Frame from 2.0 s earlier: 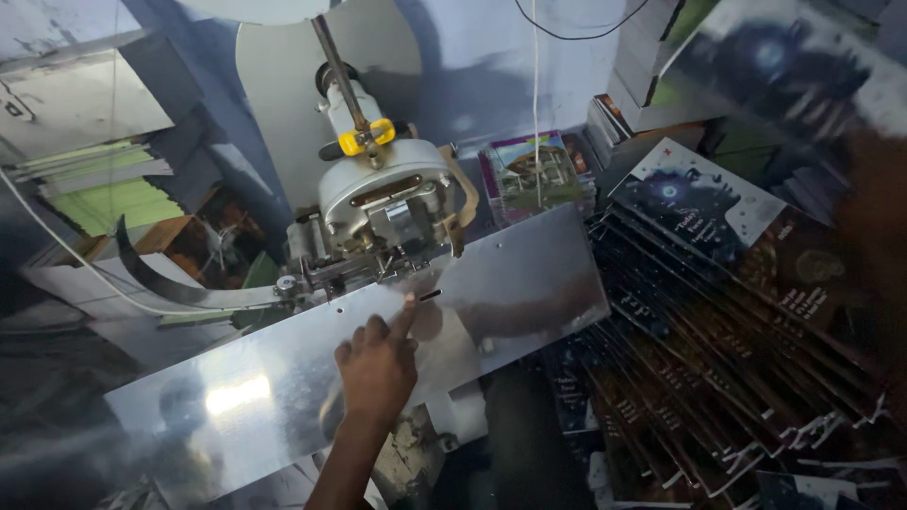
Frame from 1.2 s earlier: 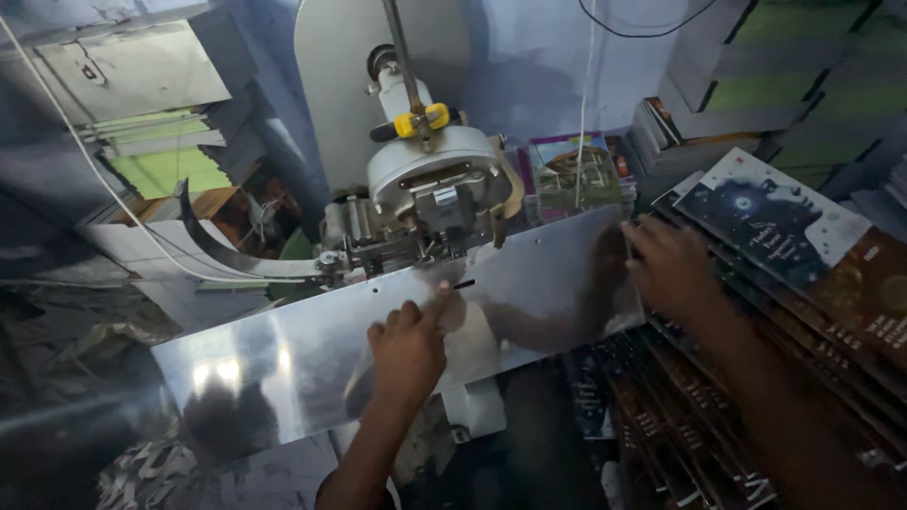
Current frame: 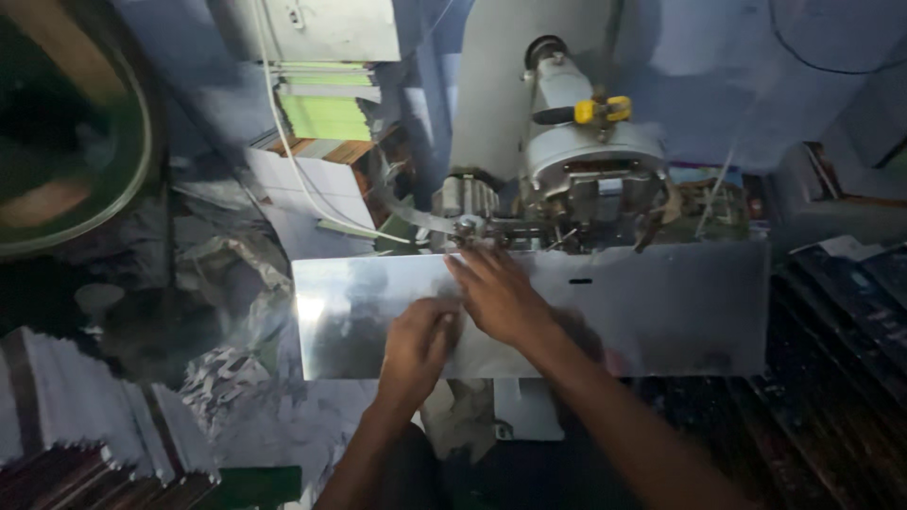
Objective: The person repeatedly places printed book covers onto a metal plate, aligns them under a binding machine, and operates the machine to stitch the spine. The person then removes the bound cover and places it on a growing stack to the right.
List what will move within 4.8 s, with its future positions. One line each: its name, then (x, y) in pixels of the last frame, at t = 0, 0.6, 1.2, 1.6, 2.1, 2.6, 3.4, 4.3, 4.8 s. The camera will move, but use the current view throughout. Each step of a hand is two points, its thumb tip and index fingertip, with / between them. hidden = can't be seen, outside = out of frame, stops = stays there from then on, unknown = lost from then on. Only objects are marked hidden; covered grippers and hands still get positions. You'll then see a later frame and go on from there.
left hand: (447, 321)/(451, 311) (281, 342)/(281, 332) (27, 428)/outside (16, 435)/outside outside (50, 433)/(35, 420) (175, 404)/(164, 392) (89, 333)/(67, 325) (137, 327)/(120, 316)
right hand: (465, 296)/(450, 258) (413, 291)/(418, 248) (409, 297)/(415, 255) (410, 296)/(417, 253) (411, 295)/(417, 253) (406, 296)/(416, 253) (230, 362)/(222, 351) (227, 392)/(231, 372) (269, 393)/(265, 382)

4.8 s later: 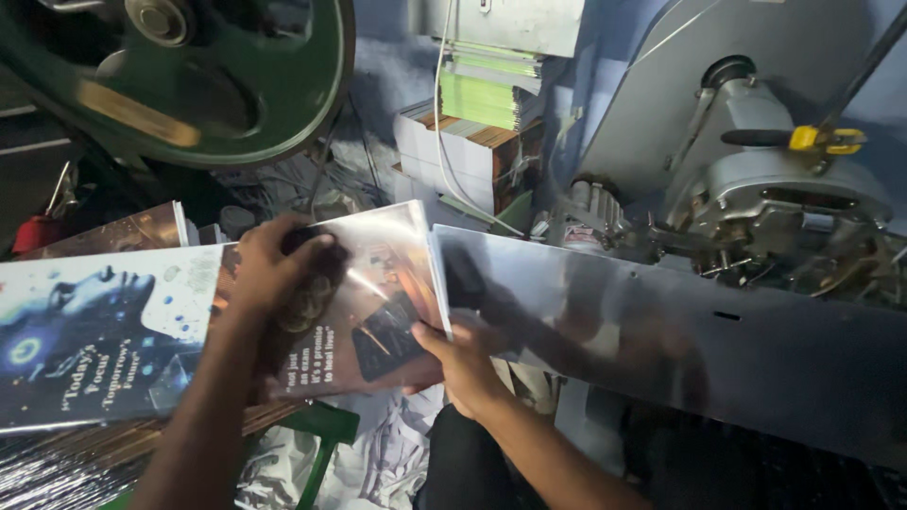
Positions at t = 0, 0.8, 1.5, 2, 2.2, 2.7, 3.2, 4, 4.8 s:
blue and brown printed booklet: (213, 329) (377, 302) (417, 277) (396, 300) (394, 302) (373, 288) (343, 219) (437, 274) (490, 300)
left hand: (330, 240)/(315, 228) (234, 206)/(199, 214) (155, 263)/(163, 239) (165, 224)/(166, 218) (163, 218)/(168, 212) (134, 191)/(138, 169) (178, 119)/(183, 109) (293, 183)/(296, 176) (357, 211)/(360, 206)
right hand: (419, 328)/(408, 320) (597, 351)/(576, 351) (645, 335)/(619, 336) (693, 344)/(664, 378) (672, 375)/(671, 394) (640, 373)/(618, 362) (577, 320)/(564, 326) (615, 297)/(610, 304) (673, 310)/(671, 316)

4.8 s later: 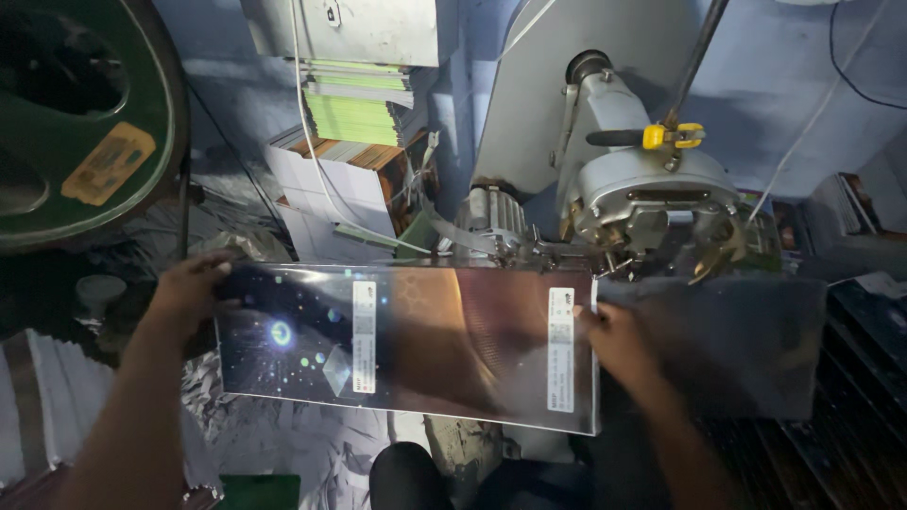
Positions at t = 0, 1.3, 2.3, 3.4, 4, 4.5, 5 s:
blue and brown printed booklet: (395, 339) (448, 344) (459, 341) (522, 344) (555, 346) (587, 347) (600, 349)
left hand: (225, 268)/(231, 261) (277, 277)/(279, 262) (286, 275)/(279, 264) (349, 274)/(341, 267) (379, 275)/(368, 271) (407, 278)/(396, 273) (412, 295)/(398, 286)
right hand: (578, 312)/(580, 314) (636, 322)/(653, 278) (646, 325)/(657, 274) (713, 318)/(732, 267) (643, 305)/(658, 269) (676, 304)/(696, 273) (676, 300)/(699, 281)

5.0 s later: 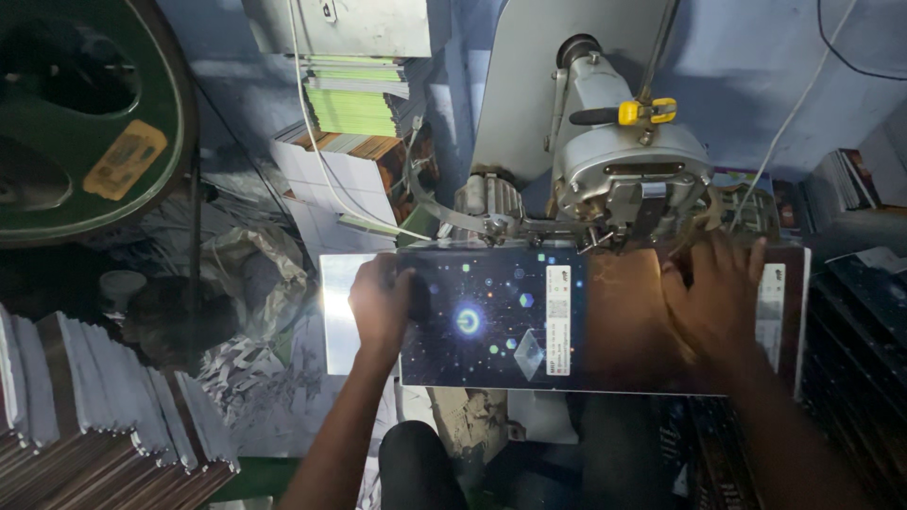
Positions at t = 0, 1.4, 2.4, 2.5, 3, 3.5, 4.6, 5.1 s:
blue and brown printed booklet: (590, 320) (672, 318) (730, 315) (731, 315) (769, 319) (797, 320) (805, 322) (850, 315)
left hand: (409, 272)/(395, 264) (472, 287)/(477, 267) (520, 300)/(523, 262) (521, 299)/(524, 263) (549, 310)/(553, 266) (562, 315)/(572, 272) (564, 317)/(575, 273) (566, 324)/(568, 270)
right hand: (665, 272)/(688, 253) (625, 272)/(638, 246) (659, 269)/(677, 243) (656, 270)/(677, 241) (629, 273)/(638, 242) (657, 272)/(668, 243) (757, 306)/(730, 240) (805, 287)/(789, 246)

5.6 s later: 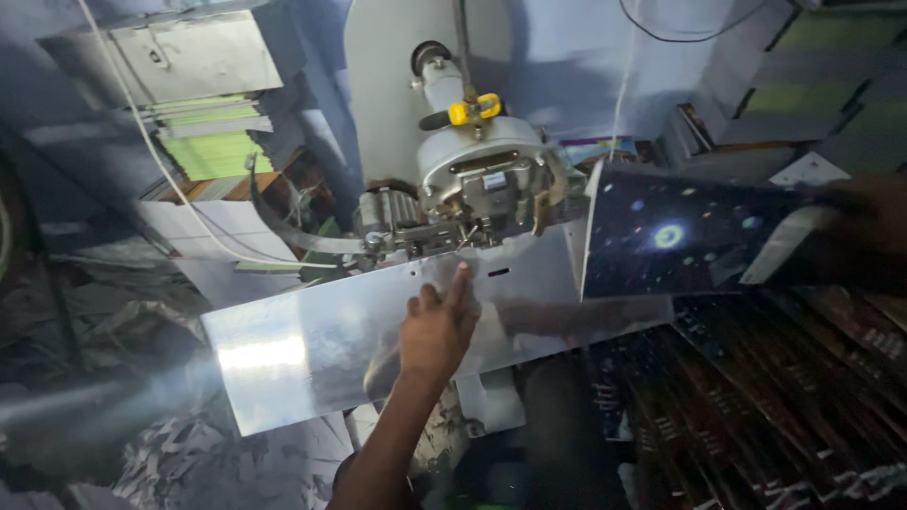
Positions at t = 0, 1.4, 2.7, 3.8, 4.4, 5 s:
blue and brown printed booklet: (808, 238) (858, 274) (756, 240) hidden hidden hidden
left hand: (477, 317)/(463, 266) (475, 324)/(464, 272) (394, 330)/(381, 293) outside outside outside
right hand: (802, 260)/(813, 235) (724, 262)/(735, 218) (402, 305)/(379, 276) (343, 311)/(347, 270) (349, 310)/(349, 269) (351, 309)/(350, 267)

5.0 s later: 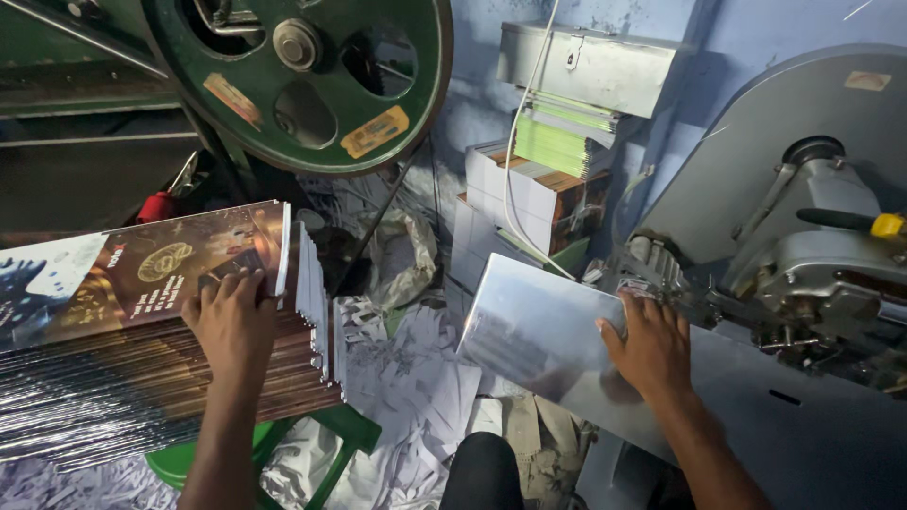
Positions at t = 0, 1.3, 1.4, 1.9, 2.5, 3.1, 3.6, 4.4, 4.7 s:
blue and brown printed booklet: (94, 278) (208, 294) (223, 292) (247, 290) (246, 290) (293, 299) (394, 308) (405, 305) (406, 301)
left hand: (269, 295)/(258, 273) (426, 357)/(409, 319) (421, 347)/(415, 318) (364, 240)/(347, 232) (353, 233)/(338, 220) (407, 251)/(392, 235) (351, 233)/(330, 226) (288, 208)/(270, 209) (239, 236)/(219, 255)
right hand: (601, 324)/(624, 290) (411, 298)/(403, 279) (419, 296)/(411, 280) (436, 294)/(432, 271) (434, 301)/(444, 270) (480, 341)/(472, 328) (587, 371)/(576, 365) (601, 373)/(586, 370) (602, 369)/(587, 366)

